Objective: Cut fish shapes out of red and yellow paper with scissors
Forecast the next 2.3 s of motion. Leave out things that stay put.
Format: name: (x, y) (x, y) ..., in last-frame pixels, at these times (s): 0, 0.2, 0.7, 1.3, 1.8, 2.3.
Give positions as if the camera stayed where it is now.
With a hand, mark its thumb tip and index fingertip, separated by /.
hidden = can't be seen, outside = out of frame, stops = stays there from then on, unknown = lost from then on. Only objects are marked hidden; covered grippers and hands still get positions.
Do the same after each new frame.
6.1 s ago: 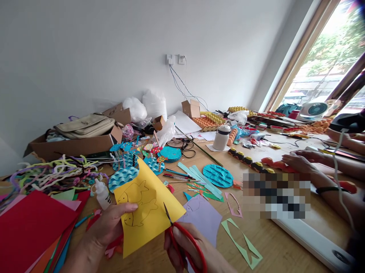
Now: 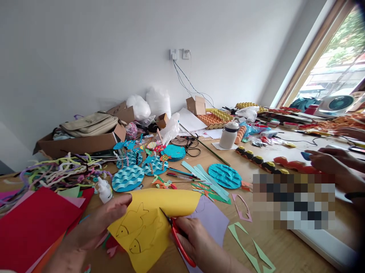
red-handled scissors: (175, 232) (179, 231) (185, 237) (182, 235) (182, 235) (187, 230)
yellow paper with fish drawings: (143, 227) (147, 220) (154, 228) (153, 227) (154, 230) (156, 225)
left hand: (132, 206)/(144, 200) (145, 216)/(151, 202) (152, 223)/(159, 214) (149, 226)/(163, 214) (154, 231)/(168, 224) (152, 224)/(166, 201)
right hand: (170, 230)/(181, 240) (173, 231)/(181, 240) (177, 238)/(189, 250) (174, 236)/(189, 244) (176, 237)/(187, 245) (178, 230)/(191, 243)

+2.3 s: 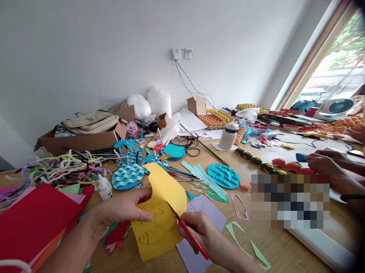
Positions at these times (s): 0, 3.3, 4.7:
red-handled scissors: (185, 227) (190, 223) (162, 176)
yellow paper with fish drawings: (155, 221) (147, 223) hidden
left hand: (152, 221)/(165, 199) (148, 209)/(153, 203) unknown
right hand: (176, 227)/(188, 240) (189, 224)/(187, 241) (173, 180)/(168, 179)

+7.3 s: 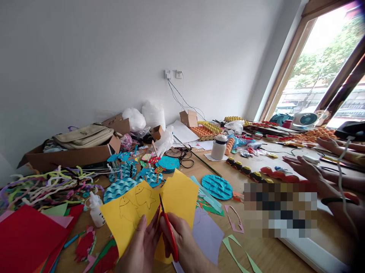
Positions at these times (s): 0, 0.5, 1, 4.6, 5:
red-handled scissors: (168, 224) (169, 227) (170, 225) (192, 212) (197, 212)
yellow paper with fish drawings: (131, 209) (132, 208) (133, 210) (62, 229) (152, 213)
large plain yellow paper sheet: (180, 201) (179, 202) (181, 203) (32, 259) (32, 259)
left hand: (152, 216)/(157, 209) (148, 214)/(148, 204) (151, 217)/(157, 211) (79, 232)/(76, 220) (155, 219)/(158, 213)
right hand: (161, 213)/(162, 235) (161, 218)/(164, 240) (161, 212)/(161, 234) (180, 214)/(183, 215) (192, 210)/(187, 211)

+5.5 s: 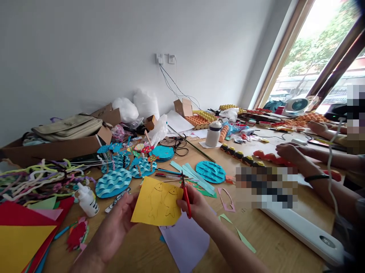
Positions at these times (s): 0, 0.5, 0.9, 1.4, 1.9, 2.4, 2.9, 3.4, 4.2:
red-handled scissors: (185, 195) (186, 194) (187, 197) (173, 217) (169, 229) (169, 229) (169, 227) stops
yellow paper with fish drawings: (159, 202) (155, 202) (156, 202) (133, 188) (141, 193) (143, 196) (146, 196) (147, 198) (150, 200)
left hand: (132, 190)/(148, 191) (156, 203)/(156, 190) (153, 209)/(153, 197) (139, 196)/(130, 181) (145, 201)/(137, 184) (148, 202)/(142, 185) (149, 204)/(143, 188) (149, 204)/(146, 190) (155, 208)/(156, 201)
right hand: (177, 204)/(179, 197) (175, 199)/(179, 195) (175, 202)/(179, 195) (167, 214)/(173, 225) (161, 225)/(169, 236) (160, 220)/(170, 235) (159, 221)/(168, 236) (159, 220)/(167, 235) (162, 217)/(165, 234)

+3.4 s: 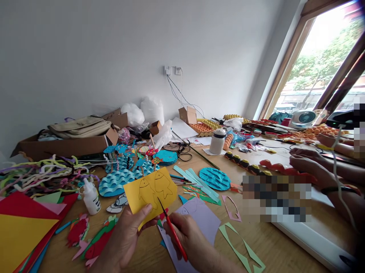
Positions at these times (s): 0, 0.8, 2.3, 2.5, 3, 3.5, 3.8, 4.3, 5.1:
red-handled scissors: (171, 227) (173, 226) (173, 225) (175, 227) (175, 223) (177, 221) (176, 221) (176, 221) (174, 224)
yellow paper with fish drawings: (150, 196) (154, 197) (151, 195) (147, 190) (156, 197) (160, 203) (159, 205) (160, 208) (157, 221)
left hand: (152, 202)/(149, 189) (159, 205)/(159, 200) (154, 194)/(153, 185) (150, 191)/(148, 182) (158, 198)/(155, 188) (164, 204)/(161, 195) (163, 205)/(160, 202) (166, 209)/(162, 200) (167, 218)/(165, 213)
right hand: (161, 219)/(169, 236) (165, 217)/(167, 235) (164, 221)/(167, 238) (166, 224)/(170, 242) (165, 215)/(167, 237) (167, 211)/(170, 234) (167, 210)/(172, 237) (166, 210)/(170, 234) (164, 214)/(168, 235)

